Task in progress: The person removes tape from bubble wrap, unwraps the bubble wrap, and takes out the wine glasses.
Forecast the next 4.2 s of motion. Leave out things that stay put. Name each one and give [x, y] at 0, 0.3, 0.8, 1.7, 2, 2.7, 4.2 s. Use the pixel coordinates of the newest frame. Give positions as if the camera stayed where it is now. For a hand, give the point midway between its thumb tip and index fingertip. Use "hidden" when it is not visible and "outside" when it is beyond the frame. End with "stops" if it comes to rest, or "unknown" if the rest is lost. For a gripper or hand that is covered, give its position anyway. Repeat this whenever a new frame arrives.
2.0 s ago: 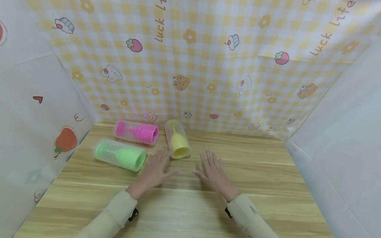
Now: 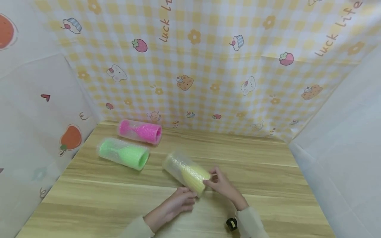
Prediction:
yellow plastic wine glass: [190, 175] [191, 186] [191, 194] [190, 190] [187, 192] [187, 195] [200, 197]
clear bubble wrap sheet: [186, 173] [187, 185] [188, 198] [187, 197] [185, 200] [187, 202] [200, 204]
left hand: [192, 195] [181, 185] [184, 192] [181, 192] [176, 184] [178, 175] [201, 178]
right hand: [204, 179] [205, 182] [201, 175] [205, 174] [201, 173] [193, 179] [203, 193]

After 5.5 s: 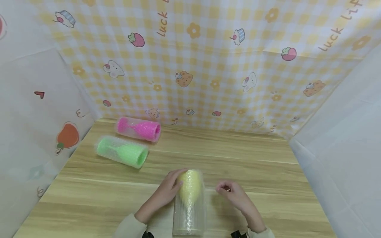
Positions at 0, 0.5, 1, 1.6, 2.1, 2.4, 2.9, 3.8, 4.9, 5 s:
clear bubble wrap sheet: [189, 203] [193, 204] [196, 204] [192, 204] [193, 204] [194, 204] [198, 203] [204, 207] stops
left hand: [183, 177] [194, 178] [198, 179] [193, 175] [194, 175] [194, 175] [190, 175] [190, 179] stops
right hand: [214, 191] [218, 181] [203, 169] [198, 173] [204, 173] [209, 173] [218, 179] [225, 177] [212, 169] [213, 170]

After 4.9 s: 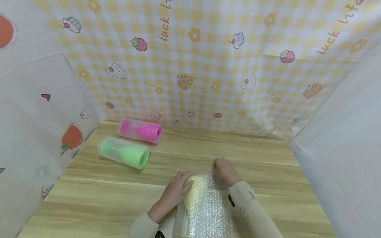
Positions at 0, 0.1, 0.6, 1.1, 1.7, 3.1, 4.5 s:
yellow plastic wine glass: [192, 200] [192, 200] [192, 201] [189, 200] [184, 188] [171, 199] [171, 199]
clear bubble wrap sheet: [205, 206] [205, 205] [205, 205] [202, 203] [202, 203] [188, 201] [190, 199]
left hand: [192, 179] [192, 179] [191, 178] [184, 177] [189, 210] [161, 182] [153, 190]
right hand: [213, 170] [213, 171] [212, 169] [208, 196] [205, 208] [207, 195] [208, 194]

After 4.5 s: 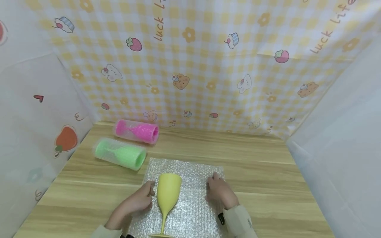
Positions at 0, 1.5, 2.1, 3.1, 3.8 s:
yellow plastic wine glass: [168, 200] [178, 143] [185, 137] [191, 133] [190, 130]
left hand: [149, 191] [179, 161] [185, 150] [186, 157] [184, 156]

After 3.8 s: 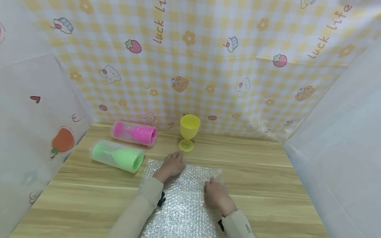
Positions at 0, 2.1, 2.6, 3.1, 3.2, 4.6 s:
clear bubble wrap sheet: [183, 201] [226, 194] [243, 188] [245, 176] [246, 175] [248, 173]
left hand: [182, 158] [193, 196] [210, 182] [217, 185] [218, 186] [135, 161]

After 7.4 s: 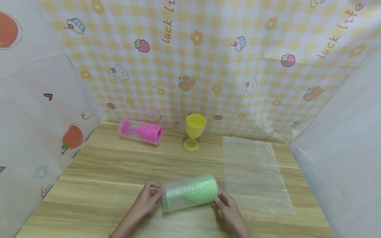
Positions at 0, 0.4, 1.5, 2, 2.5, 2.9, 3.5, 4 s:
green wine glass in bubble wrap: [190, 193] [186, 202] [187, 206] [192, 207] [192, 207] [191, 207] [191, 208] [187, 207]
left hand: [161, 190] [172, 191] [189, 192] [199, 194] [198, 193] [197, 193] [197, 193] [192, 188]
right hand: [212, 197] [209, 192] [197, 191] [197, 195] [197, 196] [196, 197] [198, 197] [201, 195]

